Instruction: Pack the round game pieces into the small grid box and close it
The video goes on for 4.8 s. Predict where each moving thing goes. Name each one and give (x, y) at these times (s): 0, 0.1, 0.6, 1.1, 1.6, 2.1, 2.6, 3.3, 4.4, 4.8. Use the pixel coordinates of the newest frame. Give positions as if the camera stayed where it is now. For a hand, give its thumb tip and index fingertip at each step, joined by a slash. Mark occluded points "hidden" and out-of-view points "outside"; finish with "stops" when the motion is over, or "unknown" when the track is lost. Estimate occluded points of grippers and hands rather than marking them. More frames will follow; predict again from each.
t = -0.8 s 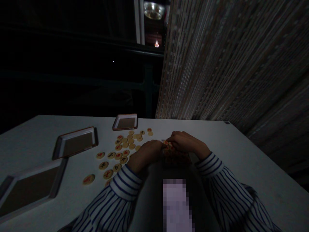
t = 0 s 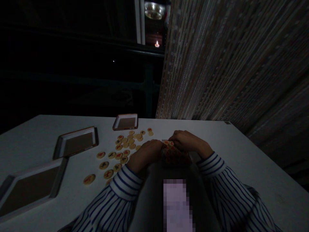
round wooden game piece with red character: (109, 173) (109, 173) (109, 173) (109, 173) (109, 173) (109, 173) (109, 173) (109, 173) (109, 175) (102, 173)
left hand: (160, 152)/(165, 149) (159, 153)/(165, 150) (159, 152)/(166, 149) (158, 153)/(165, 148) (155, 143)/(162, 139) (148, 122)/(148, 123) (116, 130)/(116, 129) (89, 178)/(97, 171) (95, 187)/(106, 178) (92, 182)/(103, 168)
right hand: (175, 143)/(170, 143) (176, 142)/(170, 142) (176, 143)/(171, 143) (176, 144)/(171, 143) (177, 139)/(172, 136) (182, 125)/(177, 123) (178, 132)/(174, 131) (129, 164)/(132, 164) (110, 179)/(110, 175) (100, 179)/(104, 172)

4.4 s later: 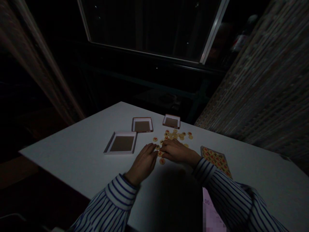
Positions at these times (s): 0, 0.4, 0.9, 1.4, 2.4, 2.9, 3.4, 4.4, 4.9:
round wooden game piece with red character: (160, 153) (161, 149) (170, 149) (190, 149) (212, 149) (211, 148) (223, 146) (218, 151) (218, 152)
left hand: (156, 156)/(160, 154) (158, 152)/(163, 146) (172, 151)/(170, 147) (193, 149)/(190, 147) (213, 147)/(211, 146) (210, 148)/(209, 146) (208, 152)/(207, 151) (207, 156)/(207, 155) (207, 155)/(207, 154)
right hand: (163, 156)/(162, 154) (163, 152)/(162, 149) (173, 155)/(170, 148) (195, 155)/(190, 148) (217, 149)/(211, 146) (214, 152)/(209, 145) (226, 149)/(220, 143) (221, 153)/(217, 152) (221, 153)/(217, 152)

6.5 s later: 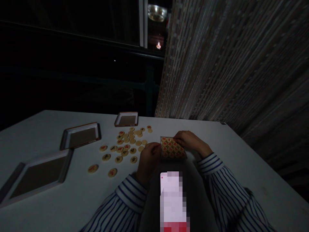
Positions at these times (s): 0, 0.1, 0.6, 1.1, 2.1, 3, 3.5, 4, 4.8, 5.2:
left hand: (161, 147)/(162, 146) (160, 147)/(161, 146) (160, 147)/(162, 146) (161, 148)/(162, 147) (162, 153)/(166, 149) (128, 134)/(128, 130) (111, 130)/(114, 128) (113, 131)/(117, 129) stops
right hand: (176, 141)/(173, 141) (176, 141)/(173, 141) (177, 141)/(174, 141) (180, 136)/(178, 136) (181, 138)/(181, 140) (174, 134)/(170, 132) (146, 133)/(145, 134) (124, 132)/(126, 133) (119, 135)/(123, 135) (118, 134)/(123, 134)

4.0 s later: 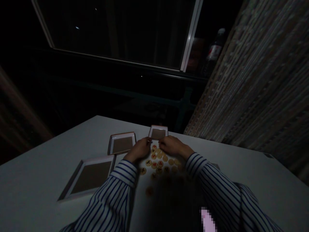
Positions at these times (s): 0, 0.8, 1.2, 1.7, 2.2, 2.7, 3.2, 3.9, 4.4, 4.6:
round wooden game piece with red character: (155, 146) (153, 147) (153, 145) (153, 142) (156, 139) (166, 141) (179, 147) (210, 146) (213, 151) (214, 152)
right hand: (161, 146)/(161, 147) (155, 147)/(156, 148) (154, 147)/(157, 147) (154, 143)/(155, 143) (158, 141)/(160, 141) (185, 147)/(180, 142) (204, 155)/(198, 151) (229, 153)/(221, 151) (229, 154)/(220, 151) (225, 154)/(217, 150)

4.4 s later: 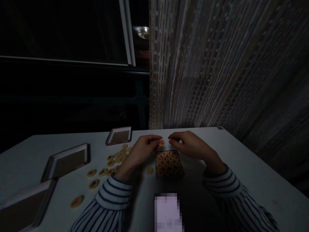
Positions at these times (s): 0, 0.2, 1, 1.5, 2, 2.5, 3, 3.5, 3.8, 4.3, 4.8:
round wooden game piece with red character: (161, 142) (164, 143) (167, 143) (167, 144) (167, 145) (168, 145) (168, 144) (167, 144) (171, 145) (176, 149) (176, 151)
left hand: (162, 141)/(163, 139) (164, 142)/(166, 139) (170, 145)/(169, 142) (169, 143)/(168, 143) (168, 143)/(168, 145) (168, 144)/(167, 144) (167, 143)/(167, 144) (167, 142)/(166, 143) (163, 144)/(163, 143) (158, 148)/(156, 149) (157, 150)/(156, 152)
right hand: (171, 141)/(167, 140) (171, 142)/(167, 140) (171, 142)/(166, 144) (170, 143)/(166, 145) (171, 144)/(166, 145) (170, 146)/(165, 144) (168, 146)/(165, 143) (168, 148)/(165, 142) (173, 147)/(169, 142) (177, 151)/(176, 150) (176, 153)/(175, 152)

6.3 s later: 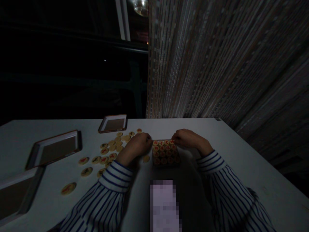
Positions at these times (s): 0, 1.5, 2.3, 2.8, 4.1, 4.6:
left hand: (153, 140)/(152, 144) (152, 141)/(152, 142) (151, 138)/(151, 138) (150, 154)/(151, 147) (156, 167)/(156, 156) (156, 168)/(159, 159)
right hand: (175, 142)/(173, 142) (172, 142)/(167, 141) (173, 135)/(169, 132) (181, 157)/(177, 145) (180, 165)/(176, 153) (180, 164)/(176, 152)

